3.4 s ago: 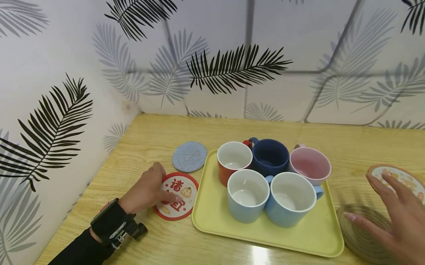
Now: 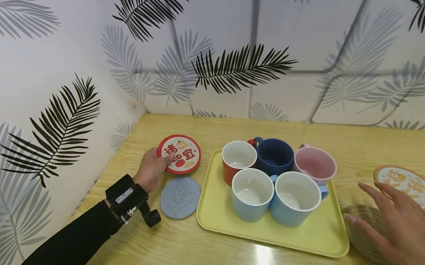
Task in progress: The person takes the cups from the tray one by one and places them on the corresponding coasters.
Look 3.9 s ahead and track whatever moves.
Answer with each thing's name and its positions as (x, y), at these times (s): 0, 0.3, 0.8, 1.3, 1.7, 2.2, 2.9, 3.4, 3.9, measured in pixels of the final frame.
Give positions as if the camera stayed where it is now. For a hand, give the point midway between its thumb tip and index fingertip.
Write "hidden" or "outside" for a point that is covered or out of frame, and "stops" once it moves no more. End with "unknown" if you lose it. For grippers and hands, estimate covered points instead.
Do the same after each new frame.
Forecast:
red-rimmed printed coaster: (179, 154) (192, 153) (194, 155) stops
light blue woven coaster: (181, 197) (181, 197) (181, 197) (181, 197) (181, 197) (181, 197) (180, 178) (207, 171) (254, 187)
left hand: (176, 150) (187, 151) (189, 157) (184, 154) (183, 166) (183, 189) (177, 164) (199, 157) (236, 169)
right hand: (342, 191) (344, 192) (343, 192) (346, 187) (349, 190) (346, 188) (349, 189) (322, 178) (276, 175)

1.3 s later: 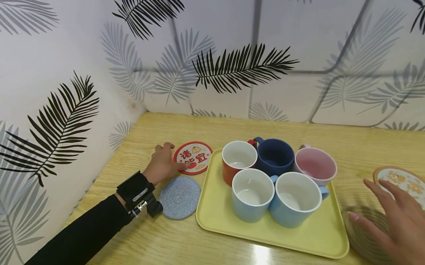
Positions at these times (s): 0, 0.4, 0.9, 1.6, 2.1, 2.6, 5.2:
light blue woven coaster: (180, 197) (180, 197) (181, 197) (180, 178) (207, 171) (255, 188) (358, 182)
left hand: (184, 153) (183, 165) (183, 188) (176, 164) (199, 157) (237, 170) (194, 151)
right hand: (347, 188) (349, 191) (347, 189) (349, 190) (322, 178) (276, 176) unknown

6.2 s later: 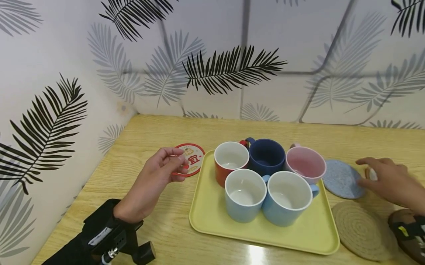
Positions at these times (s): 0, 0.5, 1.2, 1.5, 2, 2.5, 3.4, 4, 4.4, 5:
red-rimmed printed coaster: (188, 159) (188, 159) (188, 159) (188, 159) (186, 159) (183, 140) (277, 162) (335, 146) (345, 148) (342, 163)
light blue woven coaster: (343, 179) (344, 181) (351, 184) (353, 189) stops
yellow tray: (264, 208) (264, 208) (264, 208) (264, 208) (264, 208) (264, 208) (264, 208) (265, 208) (264, 207) (241, 204)
red mug with white inside: (231, 162) (231, 162) (231, 162) (231, 162) (231, 162) (231, 162) (231, 162) (231, 162) (231, 162) (212, 158)
left hand: (186, 153) (185, 154) (180, 149) (175, 155) (177, 155) (171, 135) (240, 156) (204, 172) (202, 172) (185, 170)
right hand: (346, 169) (322, 172) (328, 171) (331, 157) (328, 152) (323, 145) (291, 157) (344, 147) (354, 148) (348, 159)

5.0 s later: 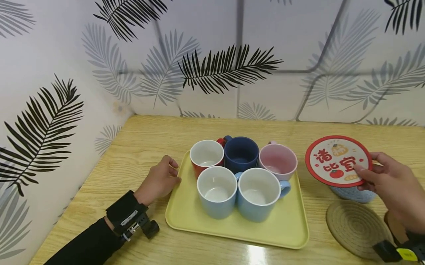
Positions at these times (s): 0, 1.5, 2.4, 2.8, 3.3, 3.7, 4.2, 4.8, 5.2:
red-rimmed printed coaster: (338, 161) (305, 188) stops
yellow tray: (238, 203) (218, 201) stops
red mug with white inside: (207, 158) (190, 157) stops
left hand: (182, 170) (167, 168) (166, 168) (168, 168) (169, 169) (171, 170) (171, 137) unknown
right hand: (344, 157) (296, 169) (291, 171) (295, 161) (293, 161) (292, 161) (303, 156) (325, 162) (326, 165)

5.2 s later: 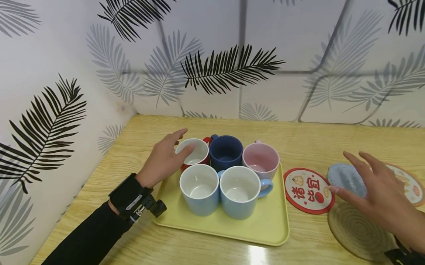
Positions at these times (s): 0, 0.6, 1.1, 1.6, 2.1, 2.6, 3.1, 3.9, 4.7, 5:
left hand: (193, 137) (189, 144) (185, 147) (183, 138) (206, 124) (217, 126) (214, 129) (218, 136) (219, 132) (220, 133)
right hand: (328, 166) (324, 167) (322, 167) (321, 166) (322, 166) (321, 166) (319, 168) stops

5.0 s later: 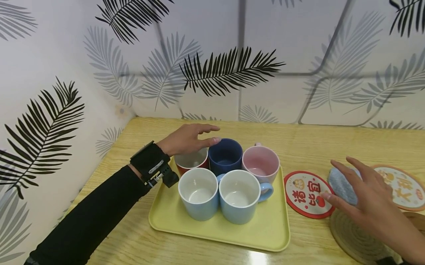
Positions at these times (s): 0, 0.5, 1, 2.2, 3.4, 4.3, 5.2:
red mug with white inside: (191, 160) (191, 160) (191, 160) (191, 158) (196, 122) (307, 195) (320, 182)
left hand: (219, 136) (217, 135) (217, 135) (198, 147) (180, 107) (326, 251) (214, 148)
right hand: (317, 173) (317, 173) (317, 173) (318, 174) (314, 161) (304, 171) (311, 164)

